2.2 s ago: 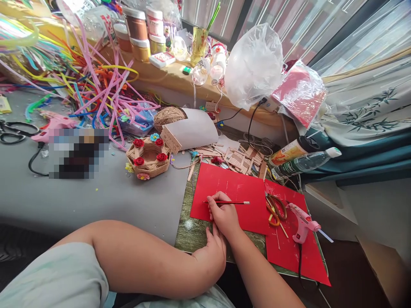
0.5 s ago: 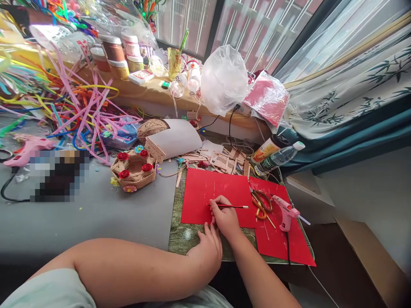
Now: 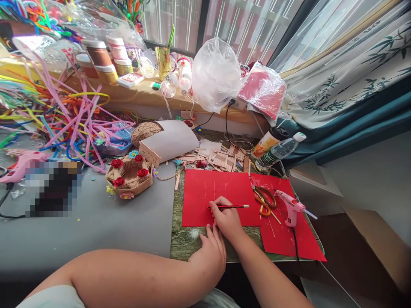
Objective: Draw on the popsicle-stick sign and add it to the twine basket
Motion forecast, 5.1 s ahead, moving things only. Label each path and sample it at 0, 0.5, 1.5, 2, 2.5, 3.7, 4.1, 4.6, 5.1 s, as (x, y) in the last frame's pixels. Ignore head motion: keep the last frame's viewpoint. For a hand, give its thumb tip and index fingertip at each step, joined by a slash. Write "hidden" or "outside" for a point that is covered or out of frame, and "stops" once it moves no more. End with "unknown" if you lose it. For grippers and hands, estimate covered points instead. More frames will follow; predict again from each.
red pencil: (230, 206) (233, 205) (242, 245) (240, 248) (252, 242) (246, 235) (228, 196) (223, 206) (222, 206)
red paper sheet with pencil marks: (220, 198) (220, 198) (226, 200) (229, 205) (145, 140) (112, 125) stops
left hand: (220, 250)/(221, 234) (219, 250)/(221, 233) (199, 216)/(190, 194) (205, 221)/(197, 206) (86, 154)/(84, 150) (110, 170)/(109, 157) (166, 226)/(174, 225) (142, 191)/(101, 165) (137, 197)/(111, 168)
right hand: (212, 201)/(214, 209) (216, 197)/(218, 204) (235, 230)/(229, 223) (231, 236)/(229, 226) (240, 230)/(242, 219) (240, 223)/(237, 214) (236, 201)/(231, 191) (229, 205)/(222, 200) (229, 205)/(223, 204)

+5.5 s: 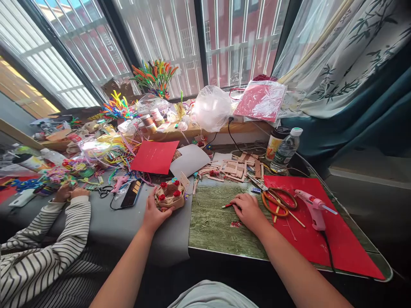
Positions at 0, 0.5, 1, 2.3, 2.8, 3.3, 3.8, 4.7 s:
red pencil: (229, 205) (241, 195) (241, 195) hidden (249, 202) stops
twine basket with flowers and popsicle-stick sign: (170, 196) (215, 185) (213, 178) (215, 177) (215, 185) stops
left hand: (172, 208)/(157, 189) (215, 199)/(203, 178) (216, 190)/(201, 173) (213, 186)/(203, 169) (200, 176)/(201, 177) (207, 180)/(206, 176) (213, 189)/(207, 175) (213, 189)/(207, 175)
right hand: (236, 205)/(231, 205) (247, 200)/(241, 195) (247, 201)/(241, 195) (237, 166)/(238, 165) (233, 162)/(235, 160) (233, 165)/(236, 164) (225, 161)/(227, 160) (223, 168)/(225, 168)

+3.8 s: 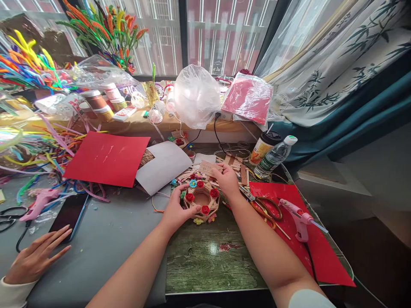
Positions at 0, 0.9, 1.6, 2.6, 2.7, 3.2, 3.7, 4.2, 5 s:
twine basket with flowers and popsicle-stick sign: (202, 199) (202, 200) (201, 201) (200, 205) (199, 206) stops
left hand: (199, 206)/(190, 186) (199, 206)/(190, 186) (180, 195)/(180, 185) (195, 213)/(181, 197) (192, 208)/(180, 196) (184, 206)/(179, 198) (183, 215)/(179, 205) (188, 217)/(179, 205) (181, 214)/(178, 206)
right hand: (213, 168)/(215, 165) (210, 177)/(212, 177) (262, 183)/(262, 177) (215, 231)/(217, 209) (216, 233)/(216, 213) (221, 228)/(217, 218) (224, 224)/(224, 210) (212, 188)/(212, 179) (217, 191)/(215, 186)

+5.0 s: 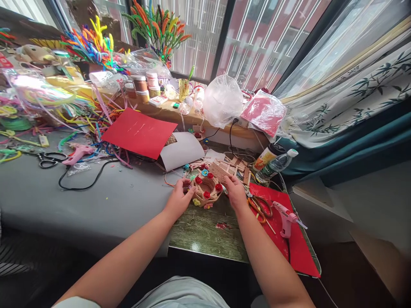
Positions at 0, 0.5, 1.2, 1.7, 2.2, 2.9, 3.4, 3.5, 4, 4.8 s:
red pencil: (243, 212) (243, 212) (243, 212) (243, 212) (243, 212) (230, 202) (243, 215) (241, 210) (222, 215) (253, 199)
red paper sheet with pencil marks: (139, 133) (139, 133) (139, 133) (142, 140) (160, 214) (184, 222) (202, 223) stops
twine basket with flowers and popsicle-stick sign: (207, 189) (206, 190) (205, 189) (207, 189) (210, 178) stops
left hand: (194, 188)/(191, 183) (195, 189)/(192, 186) (155, 166)/(157, 165) (148, 159)/(145, 156) (181, 236)/(186, 248) (201, 251)/(199, 277) (212, 267)/(220, 270) (200, 212)/(203, 210) (181, 168)/(182, 168) (196, 192)/(193, 191)
right hand: (226, 178)/(224, 175) (218, 204)/(222, 193) (212, 207)/(226, 190) (205, 203)/(227, 182) (209, 191)/(227, 174) (233, 208)/(229, 198) (246, 205)/(239, 200) (242, 203)/(241, 197) (220, 210)/(219, 207) (247, 197)/(239, 197)

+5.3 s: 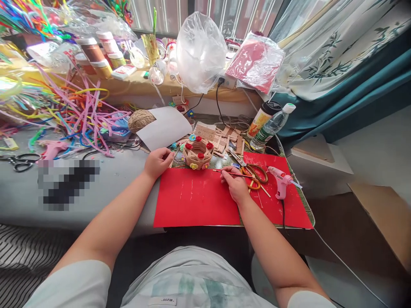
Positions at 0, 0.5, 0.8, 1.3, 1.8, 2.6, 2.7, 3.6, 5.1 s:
red pencil: (234, 174) (226, 177) (222, 178) (218, 176) (223, 171) (226, 172) (221, 172) (215, 167) (236, 170)
left hand: (171, 155)/(171, 158) (173, 158)/(172, 162) (172, 158)/(170, 163) (169, 155)/(161, 163) (169, 155)/(159, 162) (170, 154)/(160, 160) (170, 155)/(160, 160) (169, 154)/(163, 158) (178, 171)/(177, 163)
right hand: (223, 171)/(222, 170) (221, 172)/(221, 172) (220, 173)/(220, 172) (220, 173)/(220, 172) (228, 170)/(228, 163) (234, 166)/(228, 166) (235, 166)/(226, 168) (225, 167)/(224, 174) (231, 175)/(227, 174)

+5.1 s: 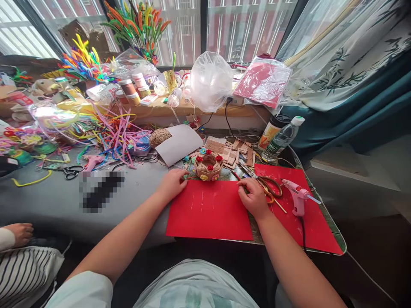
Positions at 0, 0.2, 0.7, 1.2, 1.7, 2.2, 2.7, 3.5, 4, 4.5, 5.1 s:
orange-handled scissors: (266, 185) (266, 185) (255, 183) (248, 209) (214, 235) (214, 241) (202, 234) (205, 231) stops
small green flower with wire stem: hidden (178, 175) (187, 198) (186, 197) (182, 189) (183, 193) (190, 202) stops
left hand: (189, 181)/(189, 174) (183, 181)/(182, 174) (192, 200)/(188, 196) (189, 200)/(185, 195) (181, 182)/(180, 184) (182, 187)/(179, 187) (188, 194)/(186, 197) (192, 199)/(191, 199) stops
right hand: (240, 187)/(237, 186) (262, 182)/(259, 175) (262, 188)/(264, 179) (249, 209)/(239, 204) (223, 233)/(207, 237) (232, 250)/(199, 243) (204, 238)/(191, 236) (200, 229)/(197, 235) (197, 232)/(197, 237) (200, 230)/(198, 238) (202, 227)/(196, 237)

